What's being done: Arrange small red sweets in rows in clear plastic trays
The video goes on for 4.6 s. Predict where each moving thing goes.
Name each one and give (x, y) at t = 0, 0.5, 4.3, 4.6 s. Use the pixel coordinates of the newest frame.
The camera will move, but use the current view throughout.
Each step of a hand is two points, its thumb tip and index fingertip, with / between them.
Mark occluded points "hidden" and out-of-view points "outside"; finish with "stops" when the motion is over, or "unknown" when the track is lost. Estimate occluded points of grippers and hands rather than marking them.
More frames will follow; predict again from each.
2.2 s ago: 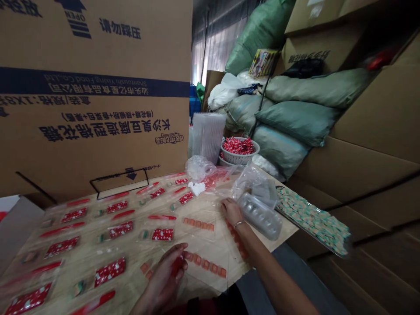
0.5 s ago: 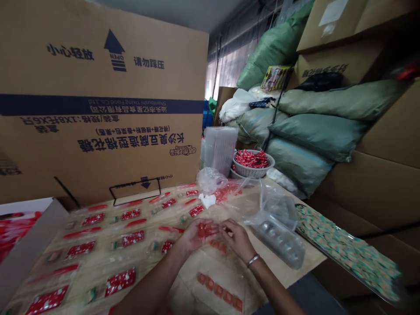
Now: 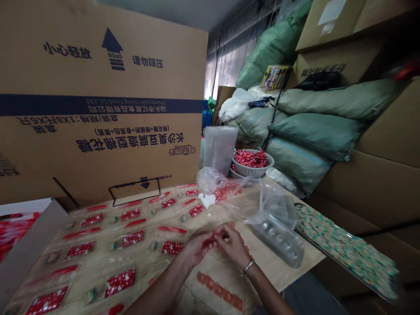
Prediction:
handful of small red sweets: (207, 242) (207, 251) hidden hidden
left hand: (214, 233)/(214, 234) (217, 243)/(213, 246) unknown
right hand: (217, 236)/(217, 235) (214, 250)/(218, 249) unknown

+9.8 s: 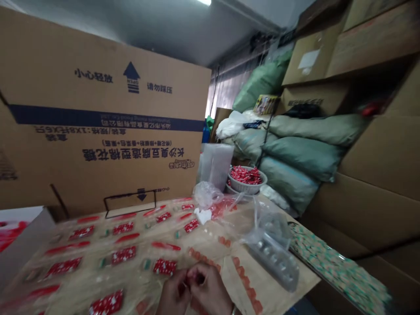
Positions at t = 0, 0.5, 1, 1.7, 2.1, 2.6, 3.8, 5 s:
handful of small red sweets: hidden hidden (184, 282) (175, 281) (181, 282) (182, 275) (184, 281) hidden
left hand: (193, 286)/(198, 280) (192, 285)/(193, 279) (191, 277)/(192, 270) (189, 274)/(185, 271) (171, 250)/(189, 255) (193, 274)/(190, 268) (195, 280)/(196, 274) (184, 278)/(179, 274)
right hand: (196, 280)/(188, 281) (192, 278)/(190, 277) (196, 272)/(198, 273) (217, 235)/(219, 236) (194, 276)/(186, 273) (189, 274)/(187, 273) (193, 278)/(194, 276) (210, 228)/(213, 231)

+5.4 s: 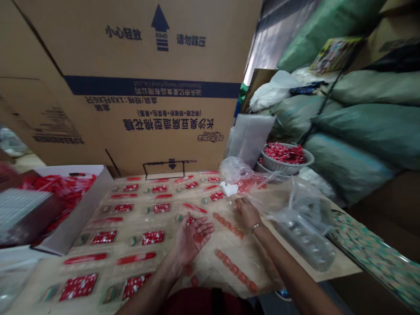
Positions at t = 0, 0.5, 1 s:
handful of small red sweets: (198, 236) (205, 236) (213, 236)
left hand: (191, 213)/(204, 219) (196, 217)/(207, 219) (213, 233)/(211, 234)
right hand: (234, 210)/(231, 206) (205, 246)/(199, 246) (216, 231)/(217, 230)

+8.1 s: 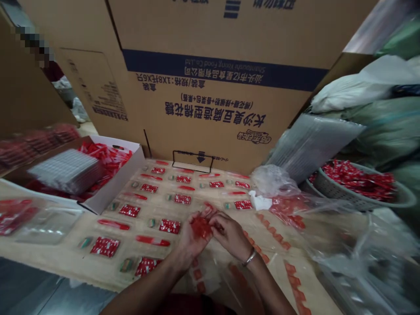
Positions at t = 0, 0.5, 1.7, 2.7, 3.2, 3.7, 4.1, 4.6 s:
handful of small red sweets: (201, 228) (206, 231) (210, 228) (210, 235) (205, 254) (208, 244) (210, 237) hidden
left hand: (203, 214)/(206, 209) (214, 219)/(216, 221) (213, 216)/(225, 209) (214, 223)/(217, 223) (215, 245)/(213, 244) (205, 259)/(200, 261) (221, 225)/(218, 232) (204, 248)/(204, 256)
right hand: (214, 228)/(208, 228) (222, 218)/(222, 219) (244, 225)/(236, 223) (223, 230)/(219, 229) (215, 249)/(215, 249) (204, 263)/(203, 259) (219, 230)/(217, 224) (198, 269)/(195, 270)

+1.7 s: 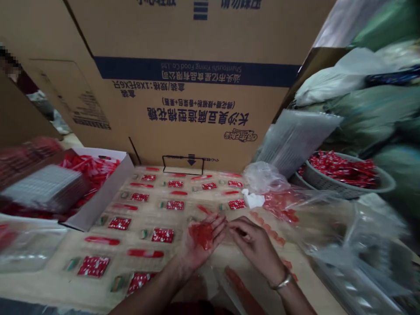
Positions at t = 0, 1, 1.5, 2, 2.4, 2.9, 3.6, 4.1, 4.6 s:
handful of small red sweets: (201, 234) (203, 241) (197, 263) (199, 252) (201, 245) hidden hidden hidden hidden
left hand: (204, 222)/(216, 214) (207, 228)/(210, 228) (208, 252)/(207, 251) (198, 269)/(194, 271) (212, 231)/(209, 238) (198, 256)/(197, 265) (248, 249)/(248, 227) (175, 251)/(173, 237) (136, 297)/(135, 293)
right hand: (235, 228)/(227, 226) (216, 235)/(212, 234) (208, 256)/(208, 256) (198, 272)/(197, 268) (210, 236)/(207, 231) (191, 281)/(188, 282) (245, 248)/(222, 243) (334, 211)/(330, 210) (195, 277)/(190, 276)

